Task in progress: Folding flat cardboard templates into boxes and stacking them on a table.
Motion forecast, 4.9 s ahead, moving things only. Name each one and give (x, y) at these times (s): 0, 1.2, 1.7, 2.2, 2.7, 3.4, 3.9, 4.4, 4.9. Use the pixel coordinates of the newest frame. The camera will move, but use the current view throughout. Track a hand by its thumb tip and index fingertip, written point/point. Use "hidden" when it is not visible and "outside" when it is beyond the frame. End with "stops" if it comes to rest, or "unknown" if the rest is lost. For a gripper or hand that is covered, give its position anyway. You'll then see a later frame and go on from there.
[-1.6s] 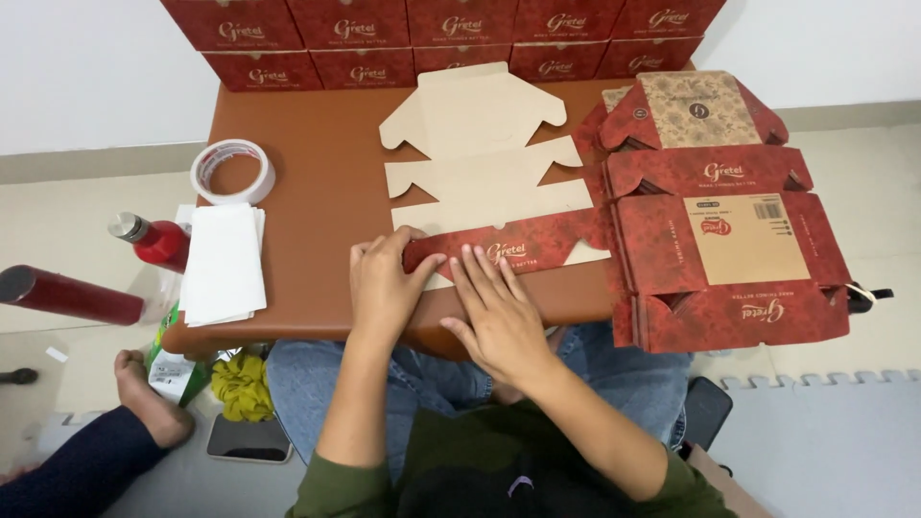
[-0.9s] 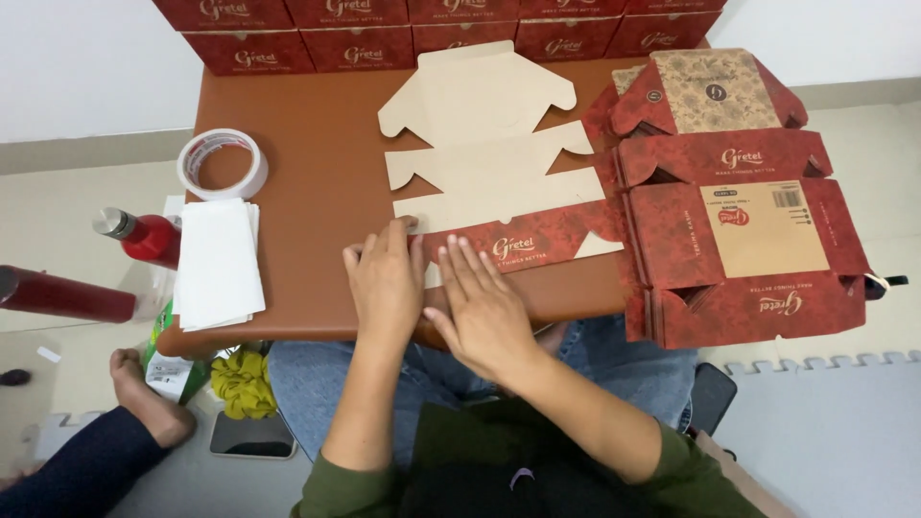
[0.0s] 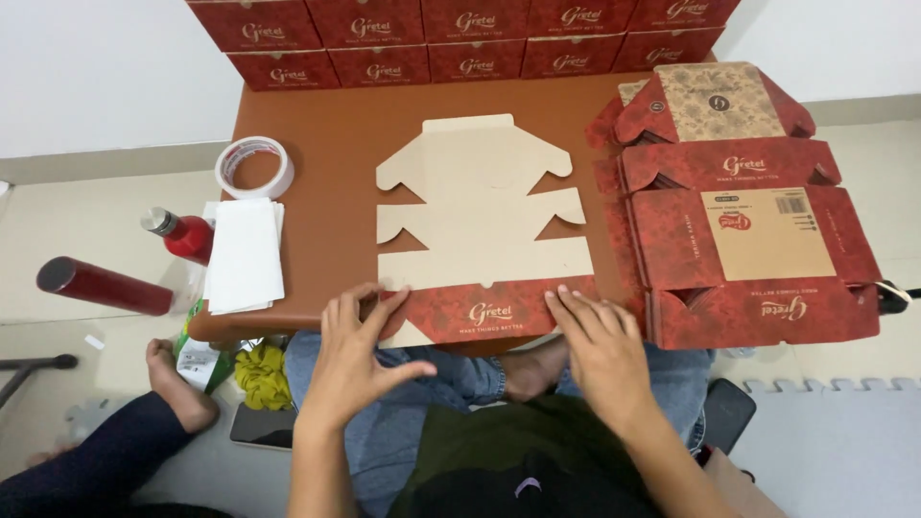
red and tan cardboard box template: (479, 235) (483, 216) (472, 220) (473, 218) (470, 220) (486, 233) (487, 229) (475, 230) (474, 233)
left hand: (433, 362)/(406, 294) (394, 243)/(370, 216) (393, 242)/(370, 213) (393, 241)/(382, 217) (442, 288)/(390, 223) (451, 224)/(438, 193) (499, 244)/(487, 204) (499, 247)/(486, 207) (497, 251)/(485, 210)
right hand: (560, 334)/(547, 293) (426, 246)/(433, 203) (518, 242)/(534, 199) (427, 317)/(436, 261) (507, 225)/(506, 191) (508, 287)/(536, 254) (509, 267)/(537, 217) (512, 218)/(525, 183) (546, 272)/(548, 243)

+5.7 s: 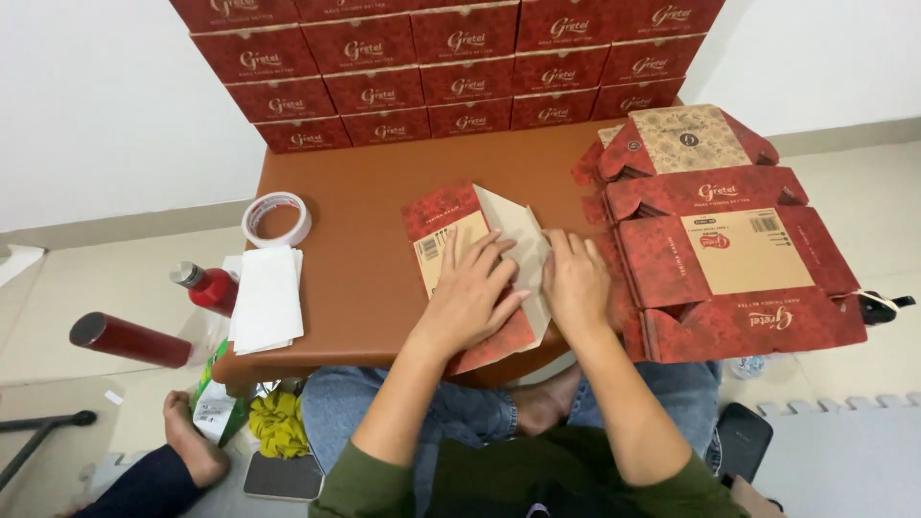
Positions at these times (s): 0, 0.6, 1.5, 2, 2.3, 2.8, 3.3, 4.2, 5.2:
red and tan cardboard box template: (478, 266) (447, 278) (446, 278) (437, 274) (438, 274) (447, 276) (443, 270) (461, 198) (484, 215)
left hand: (525, 294)/(507, 278) (413, 320)/(408, 283) (418, 291)/(415, 261) (419, 290)/(415, 257) (420, 291)/(415, 255) (421, 290)/(414, 256) (411, 281)/(389, 244) (471, 279)/(464, 248) (490, 327)/(474, 316)
right hand: (553, 259)/(545, 234) (470, 277)/(469, 241) (432, 210)/(447, 174) (459, 362)/(452, 307) (446, 272)/(450, 233) (446, 193)/(455, 165) (445, 342)/(457, 272) (524, 169)/(534, 117) (552, 327)/(545, 321)

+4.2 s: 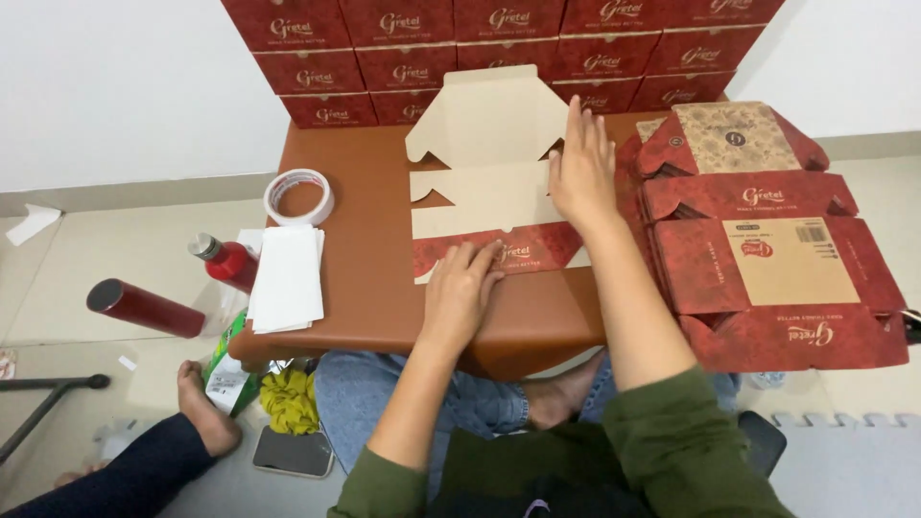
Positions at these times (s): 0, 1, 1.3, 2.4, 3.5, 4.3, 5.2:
red and tan cardboard box template: (492, 190) (518, 209) stops
left hand: (499, 276)/(495, 243) (518, 327)/(501, 315) (544, 312)/(510, 295) (550, 302)/(540, 271) stops
right hand: (560, 162)/(575, 106) (583, 330)/(576, 324) (580, 337)/(568, 317) (571, 301)/(570, 277) (589, 289)/(594, 275) (587, 290)/(590, 278) (589, 281)/(623, 238)

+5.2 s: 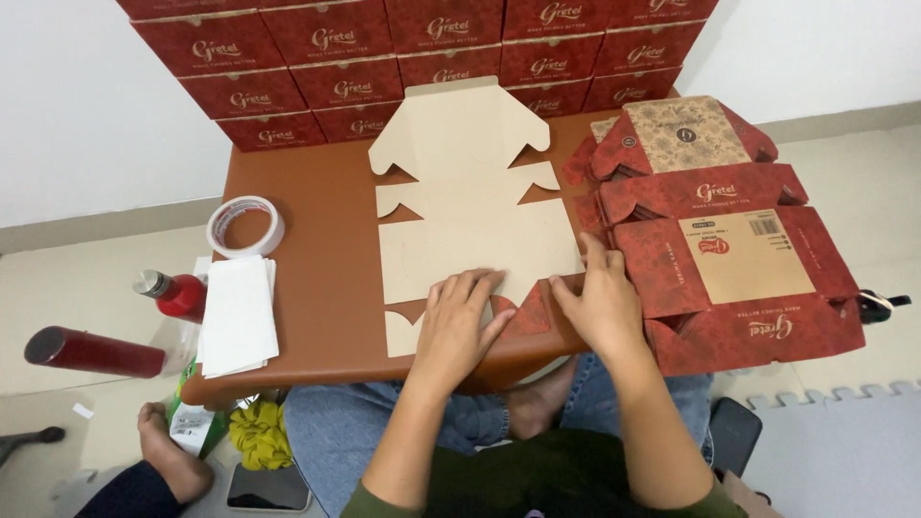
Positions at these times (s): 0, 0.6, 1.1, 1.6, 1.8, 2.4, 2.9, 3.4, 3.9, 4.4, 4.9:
red and tan cardboard box template: (472, 219) (468, 219) (467, 217) (462, 220) (462, 217) (462, 219) (462, 220) (458, 218) (460, 219) (461, 219) (453, 216)
left hand: (513, 313)/(503, 276) (511, 315)/(503, 276) (511, 314)/(501, 270) (511, 313)/(501, 268) (513, 311)/(499, 268) (512, 314)/(494, 268) (514, 314)/(493, 269) (516, 315)/(495, 270) (518, 315)/(497, 270) (515, 314)/(494, 268) (421, 350)/(359, 313)
right hand: (554, 283)/(585, 237) (563, 281)/(592, 239) (551, 276)/(570, 242) (512, 295)/(502, 273) (505, 258)/(503, 234) (518, 296)/(509, 268) (501, 226)/(518, 193) (506, 232)/(507, 192) (502, 201)/(500, 172) (522, 291)/(517, 254) (517, 327)/(513, 289)

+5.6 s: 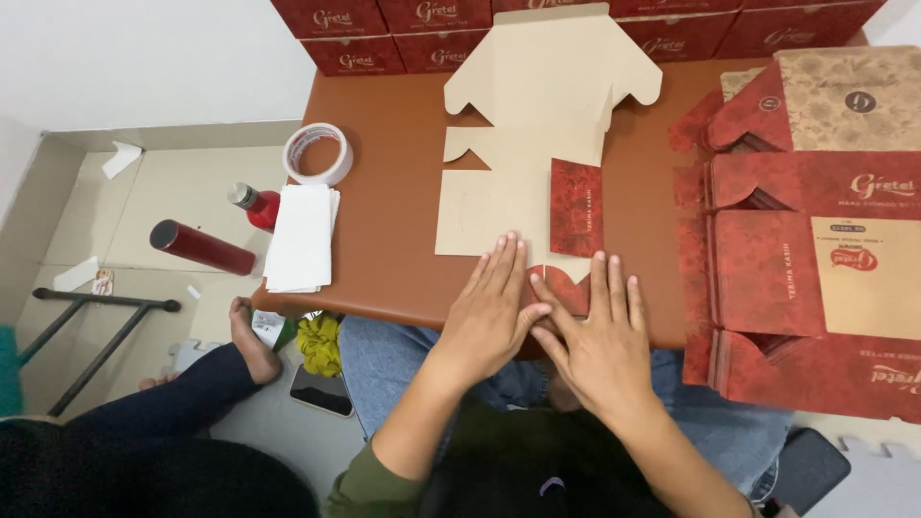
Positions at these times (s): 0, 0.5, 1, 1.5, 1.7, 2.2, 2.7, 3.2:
red and tan cardboard box template: (532, 170) (531, 172) (543, 169) (542, 166) (539, 170) (535, 205) stops
left hand: (550, 309)/(521, 247) (474, 296)/(433, 266) (489, 288)/(492, 243) (507, 199)/(510, 166) (504, 204)/(503, 171) (504, 235)/(503, 198) (499, 204)/(493, 166) (503, 158)/(487, 145)
right hand: (533, 328)/(534, 276) (530, 331)/(531, 280) (530, 333)/(531, 283) (528, 332)/(529, 281) (535, 337)/(533, 286) (553, 369)/(544, 314) (552, 368)/(543, 312) (593, 336)/(579, 305)

